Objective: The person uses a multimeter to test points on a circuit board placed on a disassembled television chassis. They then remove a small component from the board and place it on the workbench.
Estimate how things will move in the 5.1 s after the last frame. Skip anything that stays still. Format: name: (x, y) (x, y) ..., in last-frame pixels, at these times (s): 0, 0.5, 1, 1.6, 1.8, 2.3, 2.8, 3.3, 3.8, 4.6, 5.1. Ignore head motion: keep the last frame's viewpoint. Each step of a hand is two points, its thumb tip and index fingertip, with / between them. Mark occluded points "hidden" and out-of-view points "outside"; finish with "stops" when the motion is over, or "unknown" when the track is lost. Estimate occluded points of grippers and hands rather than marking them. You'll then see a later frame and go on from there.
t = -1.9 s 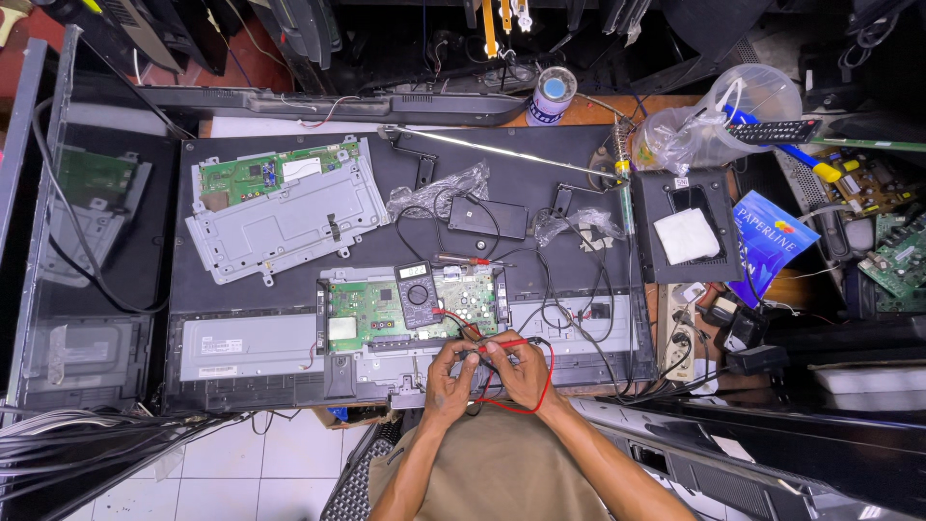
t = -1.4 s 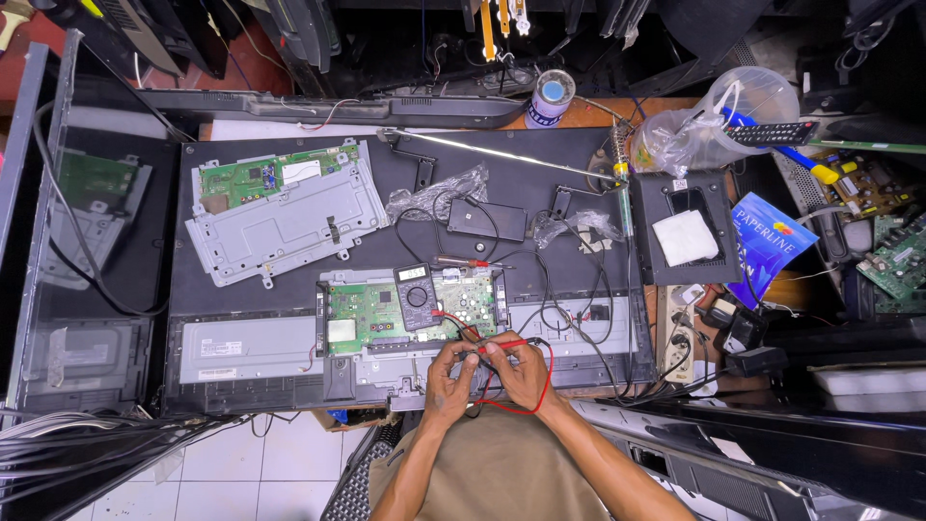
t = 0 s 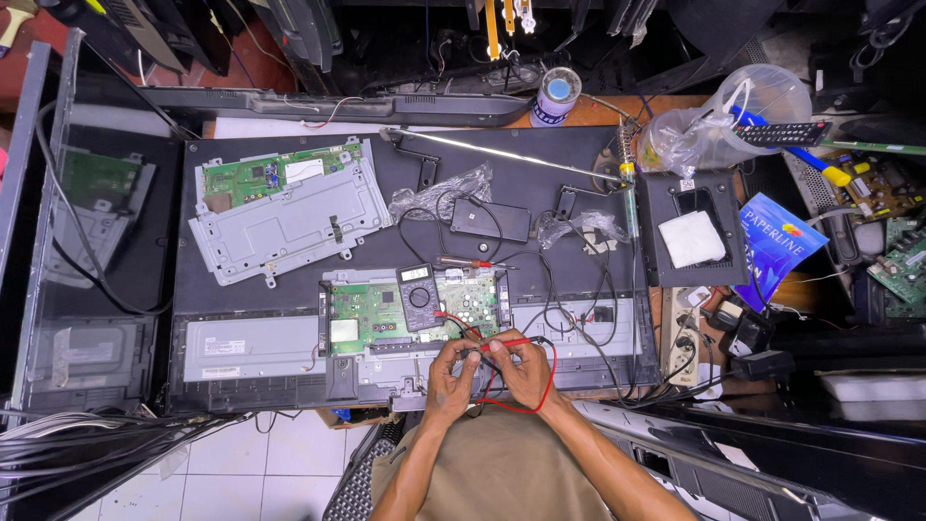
red multimeter probe: (508, 343) (509, 342) (508, 340) (508, 341) (508, 341) (508, 343) (511, 346) (550, 325) (554, 323) (577, 331) (577, 331)
black multimeter probe: (491, 362) (491, 361) (490, 360) (490, 361) (490, 361) (490, 362) (495, 365) (520, 354) (567, 335) (526, 335) (504, 345)
black power adapter cable plug: (472, 349) (473, 348) (472, 347) (472, 348) (472, 348) (472, 349) (475, 347) (509, 338) (562, 319) (507, 329) (491, 335)
left hand: (473, 354)/(477, 348) (473, 352)/(475, 345) (471, 352)/(475, 344) (473, 353)/(477, 345) (472, 352)/(476, 346) (472, 354)/(475, 347) (475, 351)/(476, 341) (517, 340)/(515, 335) (570, 323)/(565, 319) (515, 329)/(512, 325) (499, 329)/(500, 326)
right hand: (493, 344)/(486, 344) (493, 344)/(486, 344) (492, 342)/(485, 342) (491, 343)/(485, 343) (491, 344)/(485, 344) (490, 345)/(484, 344) (500, 345)/(494, 333) (580, 331)/(570, 310) (614, 328)/(604, 305) (700, 227)/(743, 214) (683, 225)/(736, 227)

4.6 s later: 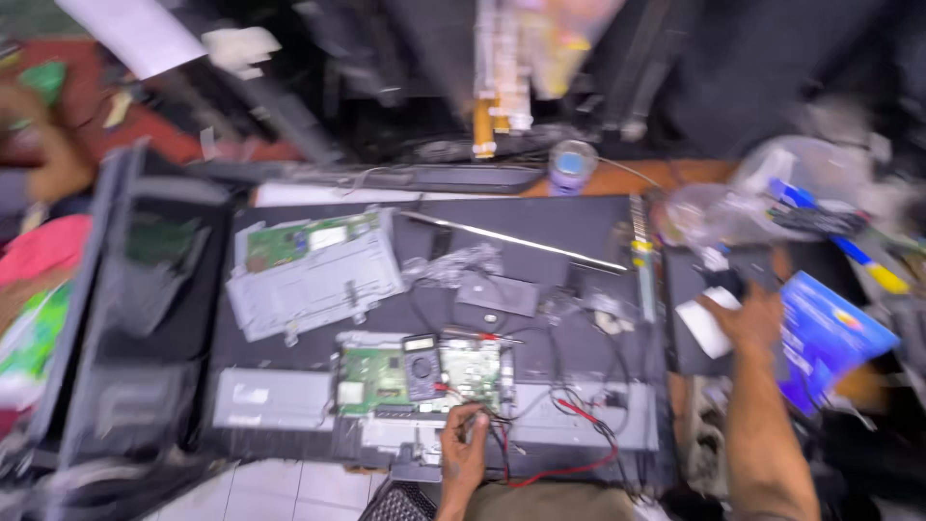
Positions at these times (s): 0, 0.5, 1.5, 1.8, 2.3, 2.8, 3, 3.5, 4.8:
black multimeter probe: (492, 424) (463, 438) (451, 445) stops
black power adapter cable plug: (473, 417) (451, 427) (439, 435) (433, 439) (409, 446) (401, 450) (400, 453) (404, 455) (405, 446)
left hand: (480, 417)/(480, 411) (457, 422)/(462, 416) (447, 433)/(449, 427) (442, 439)/(445, 432) (414, 446)/(421, 436) (406, 451)/(414, 441) (405, 454)/(412, 444) (409, 453)/(416, 446) (410, 445)/(417, 436)
right hand: (698, 299)/(748, 285) (681, 295)/(742, 298) (678, 282)/(735, 296) (600, 329)/(642, 327) (467, 428)/(475, 409) (472, 433)/(480, 416) (472, 435)/(476, 425) (467, 439)/(472, 443) (467, 436)/(474, 440)

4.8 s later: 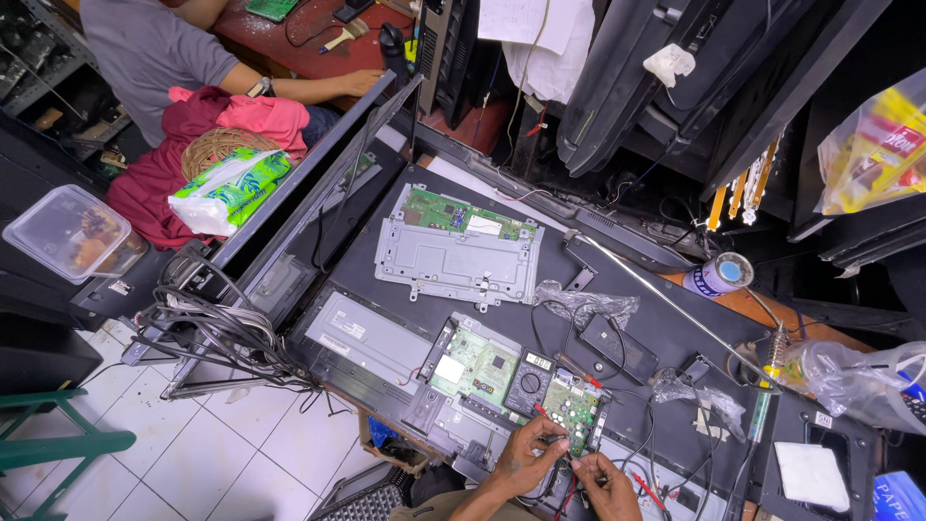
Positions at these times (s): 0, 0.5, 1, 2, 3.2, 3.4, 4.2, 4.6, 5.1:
black power adapter cable plug: (554, 439) (553, 439) (555, 439) (559, 437) (561, 436) (564, 441) (567, 443) (569, 447) (572, 451)
left hand: (566, 440)/(565, 436) (566, 440)/(565, 438) (565, 437)/(569, 431) (571, 439)/(571, 434) (575, 441)/(576, 434) (575, 442)/(578, 433) (579, 445)/(576, 441) (581, 449)/(580, 443) (585, 455)/(583, 450)

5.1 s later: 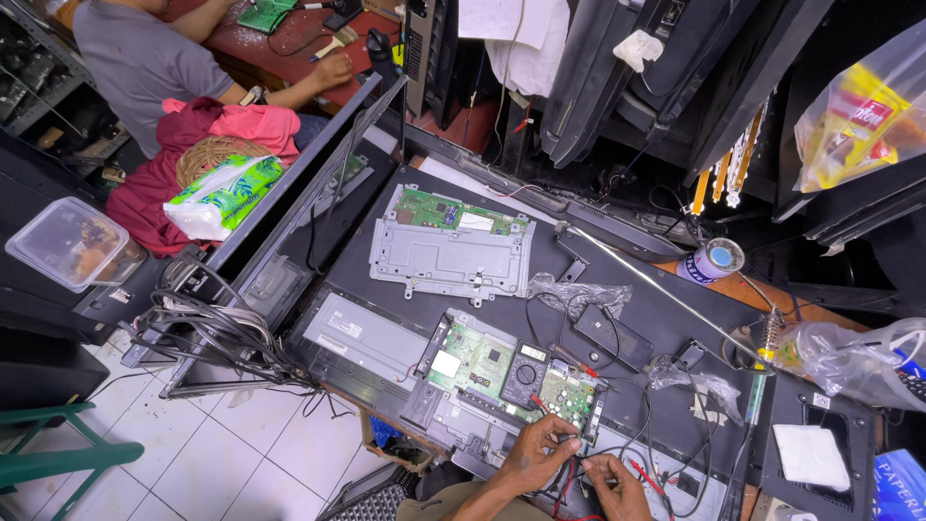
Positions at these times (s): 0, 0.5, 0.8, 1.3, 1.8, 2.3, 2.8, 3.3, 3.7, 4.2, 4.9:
red multimeter probe: (647, 476) (647, 476) (647, 476) (647, 476) (647, 476) (647, 476) (647, 476) (647, 476) (647, 476) (648, 473) (667, 422)
black multimeter probe: (580, 460) (580, 461) (582, 461) (582, 462) (583, 464) (581, 469) (577, 439) (579, 434) (583, 436) (595, 441) (601, 444)
black power adapter cable plug: (566, 437) (567, 439) (569, 438) (574, 439) (577, 442) (578, 444) (564, 413) (563, 410) (572, 411) (591, 420) (594, 420)
left hand: (578, 439)/(577, 436) (579, 441)/(577, 437) (580, 440)/(578, 436) (586, 445)/(583, 438) (588, 447)/(586, 439) (589, 448)/(587, 440) (566, 418)/(570, 413) (558, 411)/(561, 404) (566, 408)/(572, 406) (590, 420)/(593, 414) (591, 429)/(594, 417)
right hand: (586, 463)/(585, 468) (586, 465)/(584, 469) (587, 465)/(585, 469) (587, 464)/(583, 472) (571, 471)/(574, 459) (573, 471)/(565, 462) (596, 467)/(599, 478) (626, 479)/(627, 474) (658, 488)/(662, 481) (652, 481)/(657, 477) (667, 463)/(686, 448)

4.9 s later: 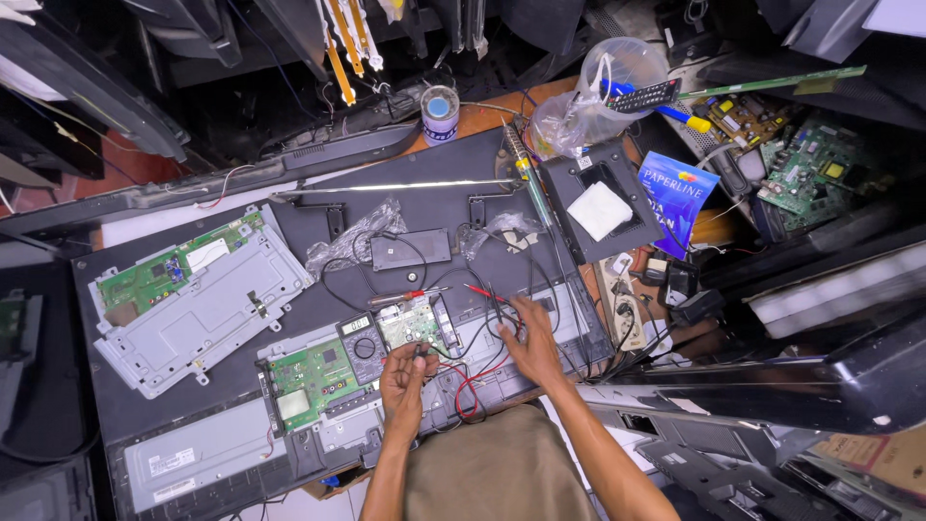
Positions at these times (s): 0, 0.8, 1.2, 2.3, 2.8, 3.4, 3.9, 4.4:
red multimeter probe: (482, 292) (484, 292) (470, 301) (399, 369) (399, 372) (404, 361) (408, 361) (431, 356)
black multimeter probe: (440, 363) (432, 364) (418, 368) (401, 383) (410, 388) (424, 383) (426, 384) (414, 387)
black power adapter cable plug: (421, 350) (408, 355) (394, 361) (371, 375) (383, 374) (396, 375) (400, 380) (388, 379)
left hand: (422, 362)/(420, 348) (403, 369)/(408, 358) (387, 374)/(390, 361) (360, 383)/(369, 370) (377, 380)/(387, 366) (389, 381)/(397, 369) (403, 385)/(409, 374) (382, 385)/(395, 375)
right hand: (500, 326)/(509, 298) (494, 311)/(503, 287) (487, 310)/(490, 294) (427, 377)/(418, 384) (412, 392)/(407, 393) (407, 392)/(404, 381) (412, 395)/(411, 381) (441, 387)/(421, 368)

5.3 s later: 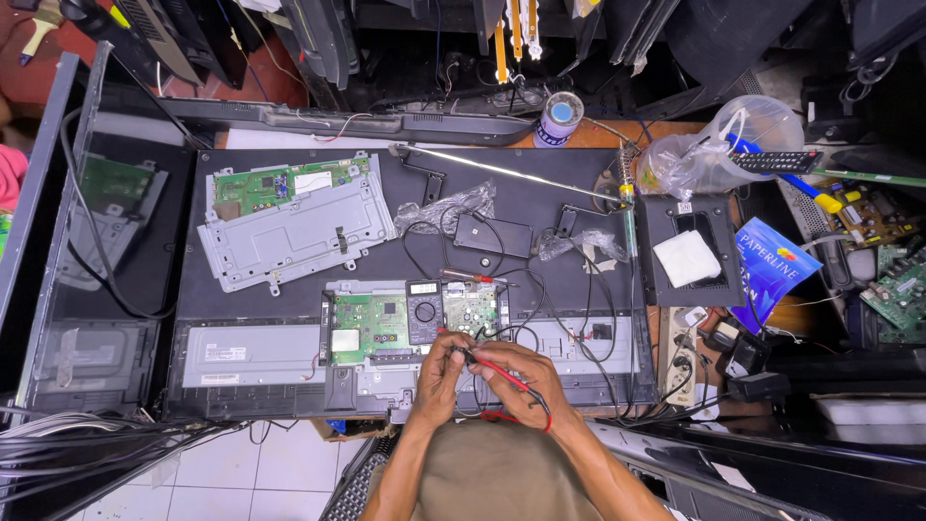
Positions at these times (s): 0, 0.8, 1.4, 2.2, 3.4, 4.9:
red multimeter probe: (502, 373) (508, 377) (510, 381) (511, 382) (514, 291) (545, 342)
black multimeter probe: (475, 366) (474, 372) (476, 374) (475, 373) (500, 362) (496, 357)
black power adapter cable plug: (464, 353) (468, 362) (468, 366) (469, 365) (486, 344) (477, 335)
screwdriver with clear and red handle: (472, 278) (472, 278) (472, 278) (472, 278) (488, 273) (582, 243)
left hand: (459, 353)/(470, 348) (467, 368)/(477, 361) (469, 370)/(478, 363) (470, 366)/(478, 362) (484, 343)/(491, 338) (471, 339)/(476, 332)
right hand: (485, 368)/(475, 355) (492, 375)/(478, 365) (493, 376)/(480, 370) (492, 375)/(481, 367) (528, 305)/(520, 295) (543, 340)/(533, 325)

